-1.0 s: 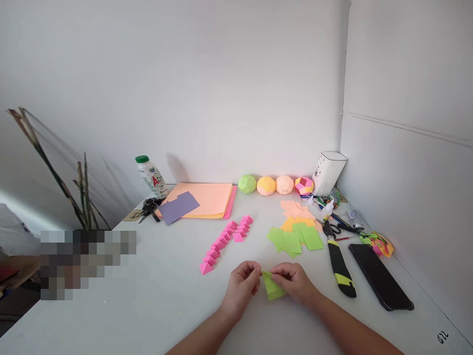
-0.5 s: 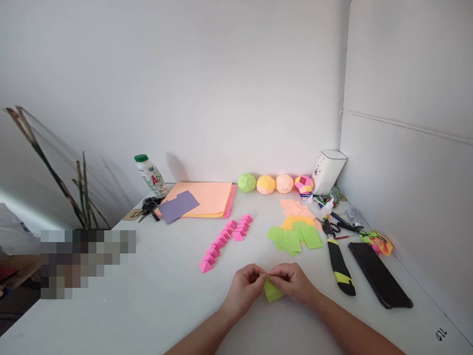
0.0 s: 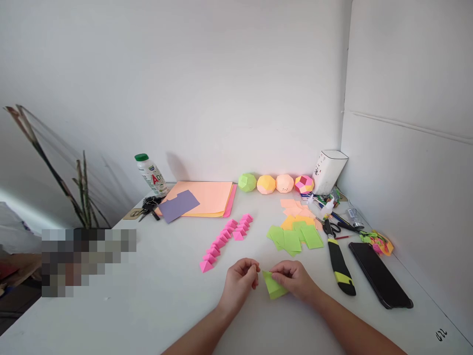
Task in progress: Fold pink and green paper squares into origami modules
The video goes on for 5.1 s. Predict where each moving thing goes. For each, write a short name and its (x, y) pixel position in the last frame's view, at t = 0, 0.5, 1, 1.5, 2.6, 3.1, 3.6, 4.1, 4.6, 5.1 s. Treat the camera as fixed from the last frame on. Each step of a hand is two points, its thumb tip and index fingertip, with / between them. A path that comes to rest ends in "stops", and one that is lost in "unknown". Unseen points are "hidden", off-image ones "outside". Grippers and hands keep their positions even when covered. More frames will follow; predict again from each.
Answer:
green paper square: (273, 286) (274, 291) (270, 279) (269, 275) stops
left hand: (258, 267)/(259, 268) (270, 280)/(267, 285) (263, 270)/(259, 274) (256, 258)/(255, 267) (264, 266)/(259, 260) (263, 263)/(256, 258) (264, 265)/(256, 262) (267, 277)/(268, 264) (268, 278)/(270, 260) (271, 275)/(272, 268)
right hand: (272, 275)/(270, 277) (273, 281)/(273, 285) (279, 265)/(282, 270) (276, 267)/(276, 271) (273, 269)/(273, 270) (273, 270)/(275, 271) (274, 269)/(274, 268) (272, 276)/(267, 261) (272, 275)/(276, 277) (273, 273)/(278, 276)

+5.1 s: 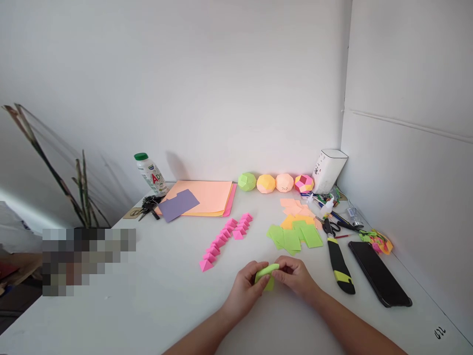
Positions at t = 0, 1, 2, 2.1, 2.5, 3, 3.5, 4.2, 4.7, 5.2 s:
green paper square: (268, 273) (267, 276) (267, 277) (267, 278) (267, 278) (267, 278) (267, 278) (269, 281) stops
left hand: (270, 274)/(272, 267) (271, 275)/(273, 283) (268, 276)/(268, 287) (268, 276)/(268, 288) (268, 277)/(267, 288) (269, 277)/(268, 287) (270, 274)/(268, 283) (271, 272)/(268, 280) (271, 270)/(269, 281) (268, 270)/(268, 287)
right hand: (273, 272)/(277, 275) (274, 269)/(274, 269) (274, 270)/(277, 271) (274, 270)/(277, 271) (275, 271)/(278, 272) (275, 269)/(277, 273) (278, 261)/(277, 272) (272, 271)/(271, 271) stops

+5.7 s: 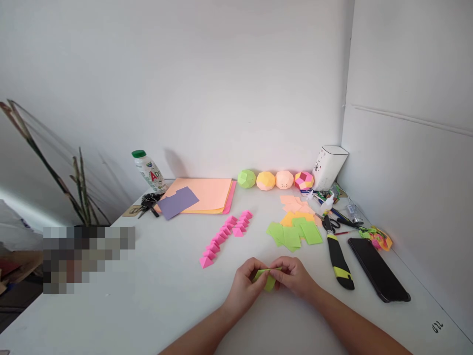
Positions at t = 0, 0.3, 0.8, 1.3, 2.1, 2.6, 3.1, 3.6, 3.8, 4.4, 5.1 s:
green paper square: (269, 280) (269, 281) (269, 277) (270, 283) (269, 280) (266, 272) (268, 269) (270, 276) (270, 275) (268, 268) (268, 269)
left hand: (269, 271)/(267, 275) (266, 273)/(267, 280) (261, 264)/(261, 267) (267, 279)/(266, 284) (264, 271)/(261, 277) (260, 259)/(261, 265) (261, 261)/(262, 259) (269, 273)/(269, 262) (269, 272)/(269, 262) (270, 273)/(267, 259) (271, 273)/(268, 270)
right hand: (270, 271)/(269, 272) (270, 273)/(270, 275) (272, 266)/(274, 269) (273, 279)/(275, 280) (273, 270)/(278, 274) (275, 262)/(277, 263) (274, 265)/(271, 259) (273, 265)/(270, 264) (274, 265)/(270, 262) (275, 263)/(278, 268) (273, 264)/(275, 270)

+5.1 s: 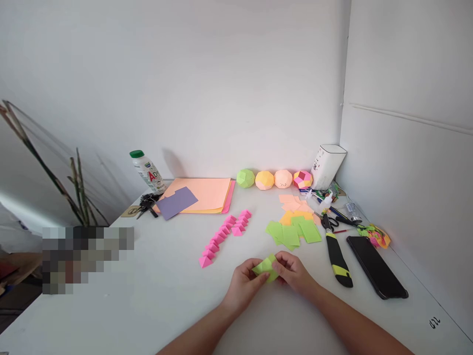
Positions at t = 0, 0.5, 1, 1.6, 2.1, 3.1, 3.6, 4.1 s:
left hand: (270, 271)/(267, 269) (268, 269)/(265, 261) (267, 272)/(268, 257) (269, 271)/(270, 257) (267, 268)/(269, 260) (267, 269)/(274, 262) (269, 270)/(276, 266) (269, 271)/(276, 267)

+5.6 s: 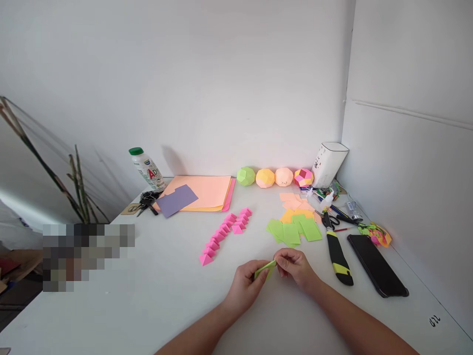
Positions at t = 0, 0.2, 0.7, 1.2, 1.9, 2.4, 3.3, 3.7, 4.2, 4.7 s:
left hand: (269, 268)/(275, 265) (269, 268)/(275, 266) (268, 265)/(269, 267) (268, 265)/(265, 273) (268, 265)/(266, 274) (266, 265)/(265, 275) (269, 269)/(268, 278) (264, 269)/(260, 277) (261, 261)/(257, 269) (256, 254)/(253, 265)
right hand: (277, 257)/(276, 264) (280, 253)/(275, 260) (273, 262)/(274, 263) (272, 264)/(272, 266) (271, 265)/(272, 268) (271, 266)/(271, 268) (271, 270)/(272, 273) (276, 268)/(277, 270) (275, 262)/(274, 262) (277, 256)/(280, 262)

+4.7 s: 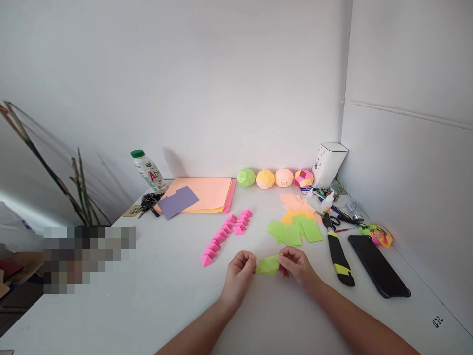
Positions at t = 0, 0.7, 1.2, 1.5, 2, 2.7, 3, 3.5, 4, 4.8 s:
green paper square: (268, 265) (267, 267) (267, 268) (268, 269) (271, 277) (268, 267) (268, 268) (269, 270) stops
left hand: (256, 255)/(254, 266) (259, 255)/(261, 266) (261, 257)/(263, 264) (268, 269)/(265, 260) (273, 275)/(276, 263) (271, 271)/(274, 259) (271, 270)/(276, 266) (271, 270)/(277, 269) (271, 270)/(278, 271) (269, 271)/(274, 273)
right hand: (277, 257)/(281, 263) (275, 261)/(278, 266) (274, 263)/(276, 271) (273, 265)/(278, 272) (274, 265)/(278, 273) (273, 269)/(275, 273) (273, 267)/(277, 266) (273, 266)/(275, 266) (273, 266)/(275, 267) (274, 265)/(276, 270)

